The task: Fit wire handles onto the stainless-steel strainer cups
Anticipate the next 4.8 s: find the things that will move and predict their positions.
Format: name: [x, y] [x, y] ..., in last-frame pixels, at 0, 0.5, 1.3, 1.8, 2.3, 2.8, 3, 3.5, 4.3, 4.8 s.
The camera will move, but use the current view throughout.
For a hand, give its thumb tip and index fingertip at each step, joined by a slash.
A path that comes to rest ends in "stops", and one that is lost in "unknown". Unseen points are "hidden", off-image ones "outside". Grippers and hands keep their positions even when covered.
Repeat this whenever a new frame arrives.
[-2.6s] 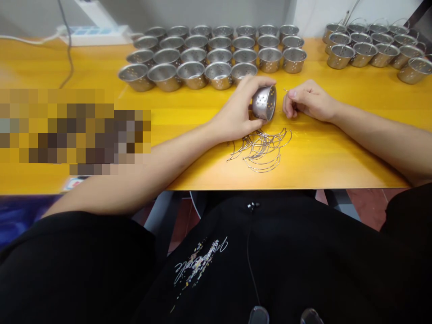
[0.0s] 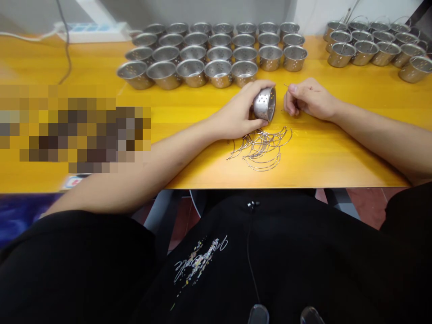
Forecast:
curved wire handle: [288, 88] [286, 98] [286, 97] [286, 98] [286, 97] [286, 97] [286, 97] [286, 97] [282, 102] [281, 103]
right hand: [285, 82]/[292, 112] [284, 87]/[294, 113] [285, 87]/[294, 113] [285, 92]/[293, 114] [287, 86]/[293, 113] [285, 88]/[293, 111] [287, 86]/[294, 111] [284, 88]/[291, 112] [286, 98]/[291, 119] [286, 98]/[291, 119]

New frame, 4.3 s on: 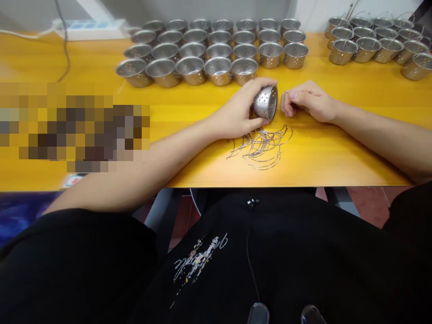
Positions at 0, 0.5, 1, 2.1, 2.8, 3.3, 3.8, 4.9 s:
right hand: [286, 96]/[292, 117] [286, 96]/[292, 118] [286, 96]/[288, 118] [284, 102]/[293, 119] [286, 100]/[291, 117] [288, 99]/[292, 117] [285, 101]/[292, 117] [277, 110]/[298, 116]

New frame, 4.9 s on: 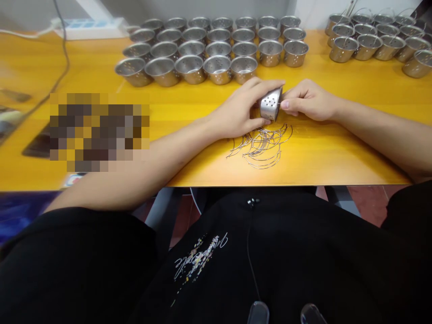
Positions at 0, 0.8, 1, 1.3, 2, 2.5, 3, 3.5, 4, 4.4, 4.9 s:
perforated steel strainer cup: [271, 103] [271, 104] [271, 104] [271, 104] [271, 104] [271, 100] [270, 99] [268, 97] [266, 93] [268, 96] [271, 96]
curved wire handle: [282, 98] [282, 97] [282, 98] [282, 98] [282, 97] [281, 98] [280, 95] [280, 92] [278, 95] [278, 90] [276, 91]
left hand: [267, 127]/[283, 88] [268, 126]/[282, 89] [267, 128]/[283, 89] [267, 128]/[283, 89] [267, 128]/[284, 86] [265, 127]/[281, 83] [264, 125]/[279, 82] [269, 120]/[273, 82] [270, 119]/[271, 74] [273, 120]/[272, 78] [269, 122]/[268, 83]
right hand: [276, 109]/[298, 114] [272, 112]/[302, 105] [272, 111]/[303, 105] [272, 109]/[303, 108] [272, 110]/[299, 113] [275, 111]/[285, 116] [274, 95]/[280, 95] [273, 98]/[282, 95] [272, 101]/[279, 101] [272, 95]/[279, 94] [271, 98]/[280, 95]

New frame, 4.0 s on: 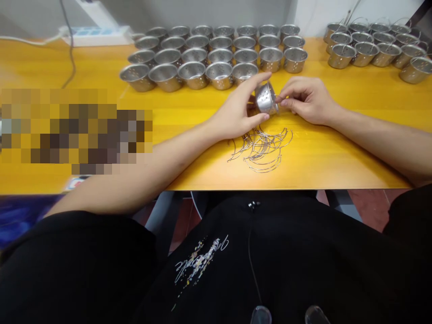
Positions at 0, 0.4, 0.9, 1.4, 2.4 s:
left hand: [271, 124]/[272, 80] [274, 124]/[273, 83] [270, 126]/[269, 88] [274, 125]/[272, 88] [272, 118]/[274, 85]

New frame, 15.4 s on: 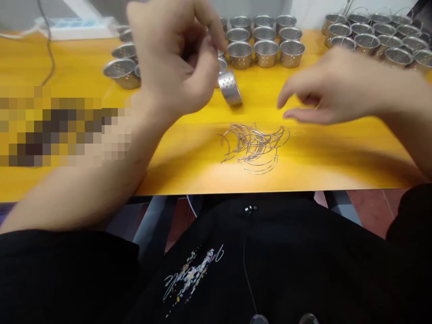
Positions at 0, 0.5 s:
left hand: [273, 74]/[274, 82] [227, 74]/[229, 64]
right hand: [280, 114]/[277, 106] [269, 140]/[270, 144]

